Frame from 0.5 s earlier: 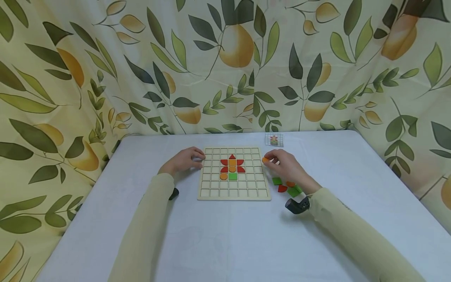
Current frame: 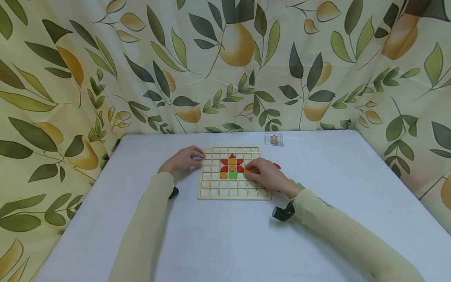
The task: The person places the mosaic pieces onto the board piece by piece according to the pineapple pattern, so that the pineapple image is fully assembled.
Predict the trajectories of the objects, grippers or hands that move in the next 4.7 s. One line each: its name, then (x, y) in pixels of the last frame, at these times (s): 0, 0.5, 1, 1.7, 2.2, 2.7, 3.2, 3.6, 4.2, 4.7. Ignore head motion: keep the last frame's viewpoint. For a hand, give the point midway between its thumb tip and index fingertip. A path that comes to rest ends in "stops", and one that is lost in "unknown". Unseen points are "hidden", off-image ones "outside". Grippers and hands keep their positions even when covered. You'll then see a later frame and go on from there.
right hand: (253, 172) (248, 175) (250, 173) (289, 174) (298, 179) (299, 182) (298, 183) (297, 183) (296, 183) (296, 178)

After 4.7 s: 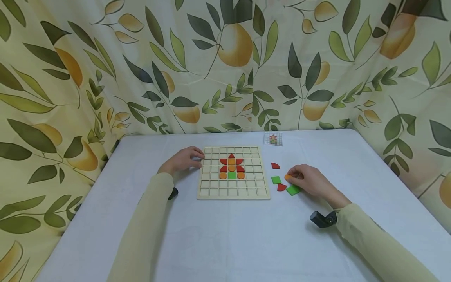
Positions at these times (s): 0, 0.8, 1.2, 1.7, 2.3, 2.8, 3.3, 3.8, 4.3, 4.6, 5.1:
orange round mosaic piece: (288, 177) (270, 167) (239, 179) (232, 183) stops
green square mosaic piece: (297, 188) (297, 188) (297, 188) (297, 188) (297, 188) (297, 188) (299, 187) (300, 187) (298, 176) (296, 175) (277, 169)
right hand: (295, 177) (276, 167) (246, 179) (239, 184) (253, 177) (292, 184) (301, 189) (306, 188) (306, 177) (303, 176) (284, 171)

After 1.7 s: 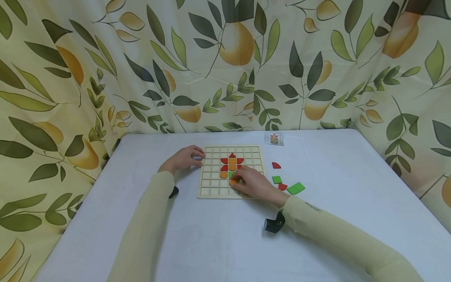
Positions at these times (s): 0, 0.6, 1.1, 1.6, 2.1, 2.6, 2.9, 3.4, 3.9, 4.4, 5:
green square mosaic piece: (299, 186) (299, 186) (299, 186) (300, 187) (301, 187) (299, 176) (297, 175) (277, 169) (237, 182) (224, 181) (224, 183)
right hand: (239, 184) (253, 177) (293, 184) (302, 189) (307, 188) (307, 177) (304, 176) (284, 170) (245, 183) (231, 182) (236, 181)

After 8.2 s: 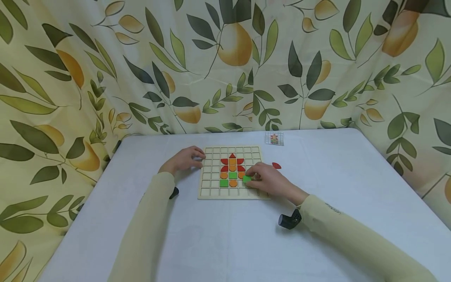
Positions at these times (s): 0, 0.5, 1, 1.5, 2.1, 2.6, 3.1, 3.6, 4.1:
right hand: (253, 181) (248, 181) (250, 183) (249, 183) (280, 169) (292, 175) (288, 179) (286, 180) (285, 178)

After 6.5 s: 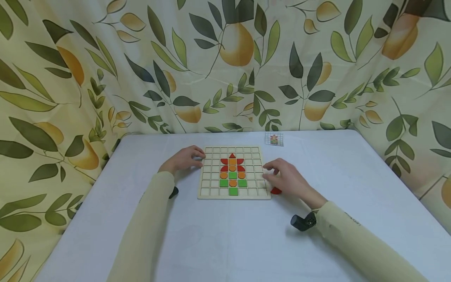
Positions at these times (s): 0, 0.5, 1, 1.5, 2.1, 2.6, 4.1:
red quarter-circle mosaic piece: (276, 166) (276, 166) (275, 167) (276, 167) (275, 171) (266, 174) (242, 191)
right hand: (271, 172) (289, 169) (282, 168) (282, 169) (282, 173) (272, 177) (250, 192)

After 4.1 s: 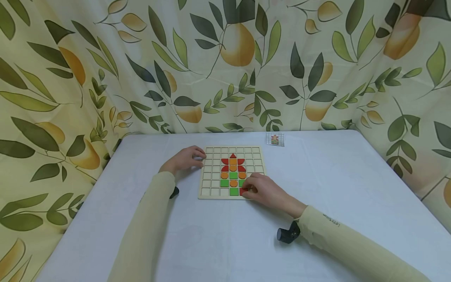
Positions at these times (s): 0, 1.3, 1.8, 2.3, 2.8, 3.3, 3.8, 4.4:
red quarter-circle mosaic piece: (277, 191) (277, 191) (277, 191) (277, 191) (275, 184) (240, 186) (224, 190) (225, 190)
right hand: (251, 192) (291, 188) (284, 192) (285, 194) (283, 186) (248, 189) (231, 193) (231, 193)

